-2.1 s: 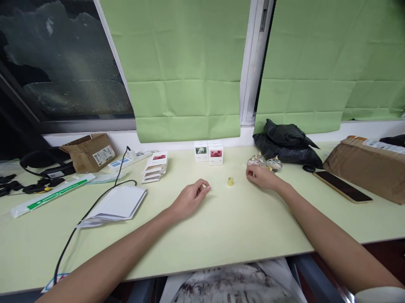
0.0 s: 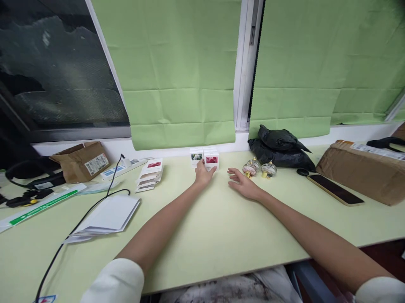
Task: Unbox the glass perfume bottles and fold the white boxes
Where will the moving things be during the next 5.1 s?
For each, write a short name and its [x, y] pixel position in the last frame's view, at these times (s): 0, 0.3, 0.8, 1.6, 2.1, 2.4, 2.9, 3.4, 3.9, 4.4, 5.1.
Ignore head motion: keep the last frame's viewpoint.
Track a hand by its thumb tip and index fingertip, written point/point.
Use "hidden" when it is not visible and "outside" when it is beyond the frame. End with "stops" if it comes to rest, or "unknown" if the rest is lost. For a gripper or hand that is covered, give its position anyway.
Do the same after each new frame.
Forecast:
white perfume box with pink flower picture: [212, 162] [214, 165] [206, 193] [204, 200] [203, 199] [202, 198] [203, 198] [203, 195] [204, 193] [200, 194] [182, 176]
white cardboard inner liner: hidden hidden hidden hidden hidden hidden hidden [214, 193] [216, 191] [219, 190] [224, 187]
left hand: [215, 166]/[206, 159] [212, 169]/[210, 168] [202, 201]/[206, 189] [212, 217]/[211, 191] [209, 211]/[208, 190] [208, 210]/[206, 189] [211, 214]/[208, 191] [212, 211]/[206, 185] [213, 208]/[206, 181] [209, 207]/[201, 186] [188, 177]/[184, 174]
right hand: [229, 183]/[228, 170] [231, 181]/[228, 171] [219, 195]/[214, 187] [218, 202]/[210, 193] [218, 200]/[216, 197] [220, 196]/[211, 193] [218, 199]/[215, 199] [216, 198]/[213, 192] [216, 191]/[220, 189] [226, 189]/[230, 187] [239, 181]/[239, 182]

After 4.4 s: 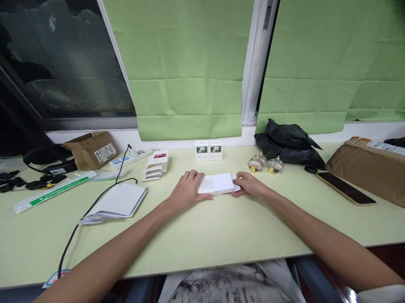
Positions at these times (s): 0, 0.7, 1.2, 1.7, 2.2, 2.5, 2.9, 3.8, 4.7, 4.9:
white perfume box with pink flower picture: [205, 185] [188, 167] [199, 171] [200, 173] [201, 175] [203, 175] [202, 174] [207, 178] [216, 177] [215, 180]
white cardboard inner liner: [223, 183] [229, 180] [235, 177] stops
left hand: [213, 198]/[206, 178] [193, 168]/[189, 165] [194, 165]/[207, 168] [208, 180]/[211, 173] [209, 182]/[213, 176] [206, 176]/[210, 171] [205, 174]/[209, 170] [203, 172]/[211, 174] [208, 186]/[212, 185] [205, 182]/[210, 184]
right hand: [230, 182]/[235, 181] [244, 175]/[243, 176] [217, 190]/[215, 191] [219, 186]/[220, 184] [219, 187]/[218, 182] [220, 191]/[218, 179] [219, 187]/[218, 179] [220, 190]/[215, 182] [228, 176]/[225, 175] [226, 179]/[222, 178]

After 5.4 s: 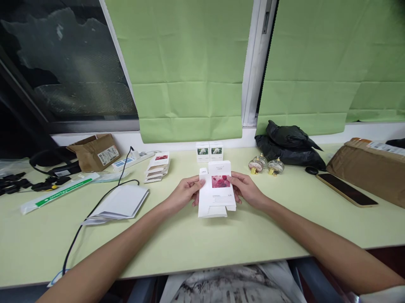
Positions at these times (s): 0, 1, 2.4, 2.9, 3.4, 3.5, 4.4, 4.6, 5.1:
white perfume box with pink flower picture: [217, 189] [183, 147] [160, 156] stops
white cardboard inner liner: [237, 178] [237, 178] [237, 178] [229, 183] [236, 188] [239, 192] [218, 187] [207, 179] [218, 176]
round glass perfume bottle: hidden hidden hidden hidden [222, 183] [222, 184] [231, 177] [232, 176] hidden
gold perfume cap: hidden hidden hidden hidden [234, 180] [232, 181] [240, 179] [243, 178] hidden
left hand: [206, 181]/[211, 187] [177, 154]/[175, 154] [157, 153]/[150, 155] [227, 187]/[218, 182] [221, 206]/[227, 196] [223, 209]/[228, 196] [209, 185]/[210, 184] [201, 174]/[199, 174] [209, 181]/[206, 178]
right hand: [228, 178]/[226, 185] [231, 175]/[226, 173] [236, 171]/[232, 171] [241, 174]/[240, 172] [235, 180]/[233, 176] [234, 186]/[231, 176] [232, 184]/[232, 177] [233, 182]/[235, 175] [227, 180]/[224, 177]

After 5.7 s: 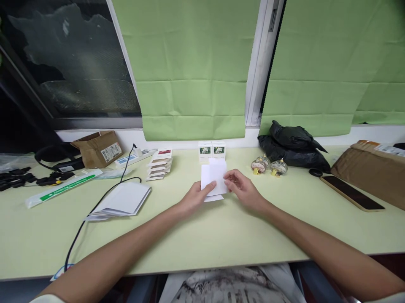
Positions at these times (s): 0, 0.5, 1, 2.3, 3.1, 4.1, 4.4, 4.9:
white cardboard inner liner: [214, 181] [209, 186] [128, 195] [135, 195] stops
round glass perfume bottle: hidden [234, 174] [234, 174] [223, 183] [222, 192] [220, 189] [218, 187] [217, 187]
gold perfume cap: hidden hidden hidden [233, 183] [224, 180] [235, 170] [234, 180] [234, 181]
left hand: [217, 183]/[221, 184] [209, 184]/[208, 180] [133, 190]/[121, 187] [223, 192]/[220, 174] [226, 193]/[225, 190] [224, 191]/[221, 188] stops
right hand: [227, 181]/[225, 179] [227, 182]/[226, 185] [227, 183]/[225, 185] [227, 191]/[227, 183] [224, 185]/[222, 183] [234, 174]/[232, 169] [234, 185]/[234, 182] [228, 183]/[223, 178]

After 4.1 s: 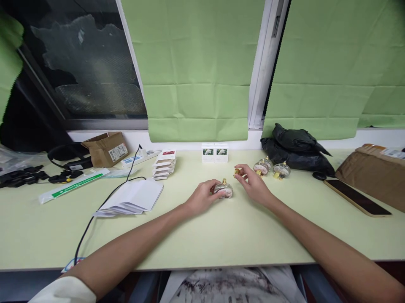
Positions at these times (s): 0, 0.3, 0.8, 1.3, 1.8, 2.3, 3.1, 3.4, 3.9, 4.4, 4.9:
round glass perfume bottle: [223, 190] [221, 188] [220, 188] [220, 186] [216, 183] [216, 182] [225, 189] [246, 173] [276, 173] [278, 173] [279, 174]
gold perfume cap: [238, 172] [237, 182] stops
small gold spray nozzle: [224, 181] [222, 179] [226, 180] [227, 182] hidden hidden hidden [243, 186] stops
left hand: [227, 192]/[224, 190] [225, 189]/[222, 186] [225, 192]/[224, 186] [224, 191]/[224, 183] [214, 181]/[213, 177] [215, 181]/[213, 178] [225, 189]/[224, 184] [222, 187]/[222, 177] [218, 184]/[219, 177] stops
right hand: [237, 176]/[235, 170] [237, 187]/[236, 184] [231, 184]/[226, 179] [232, 183]/[225, 182] [241, 175]/[237, 176] [247, 187]/[245, 187] [228, 191]/[229, 187] [248, 173]/[252, 172] [274, 172]/[282, 172] [279, 174]/[284, 175] [280, 174]/[284, 173]

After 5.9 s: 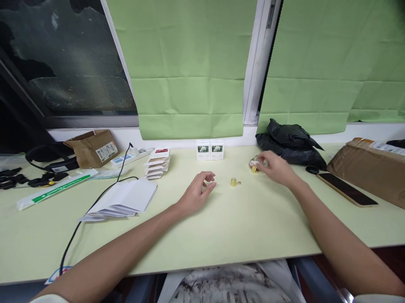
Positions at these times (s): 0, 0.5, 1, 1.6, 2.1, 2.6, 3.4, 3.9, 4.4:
gold perfume cap: [234, 181] [233, 182] [234, 182] [269, 177] stops
left hand: [214, 183]/[215, 178] [214, 183]/[215, 177] [214, 184]/[215, 178] [214, 185]/[216, 179] [216, 189]/[219, 185] [217, 190]/[219, 188] [216, 190]/[219, 187] [216, 190]/[219, 187] [205, 160]/[198, 150]
right hand: [259, 164]/[259, 161] [238, 186]/[237, 183] [234, 186]/[233, 183] [272, 179]/[270, 178] [275, 184]/[277, 184] [276, 185]/[275, 185] [267, 182]/[268, 184] [268, 182]/[270, 181] [266, 183]/[267, 185]

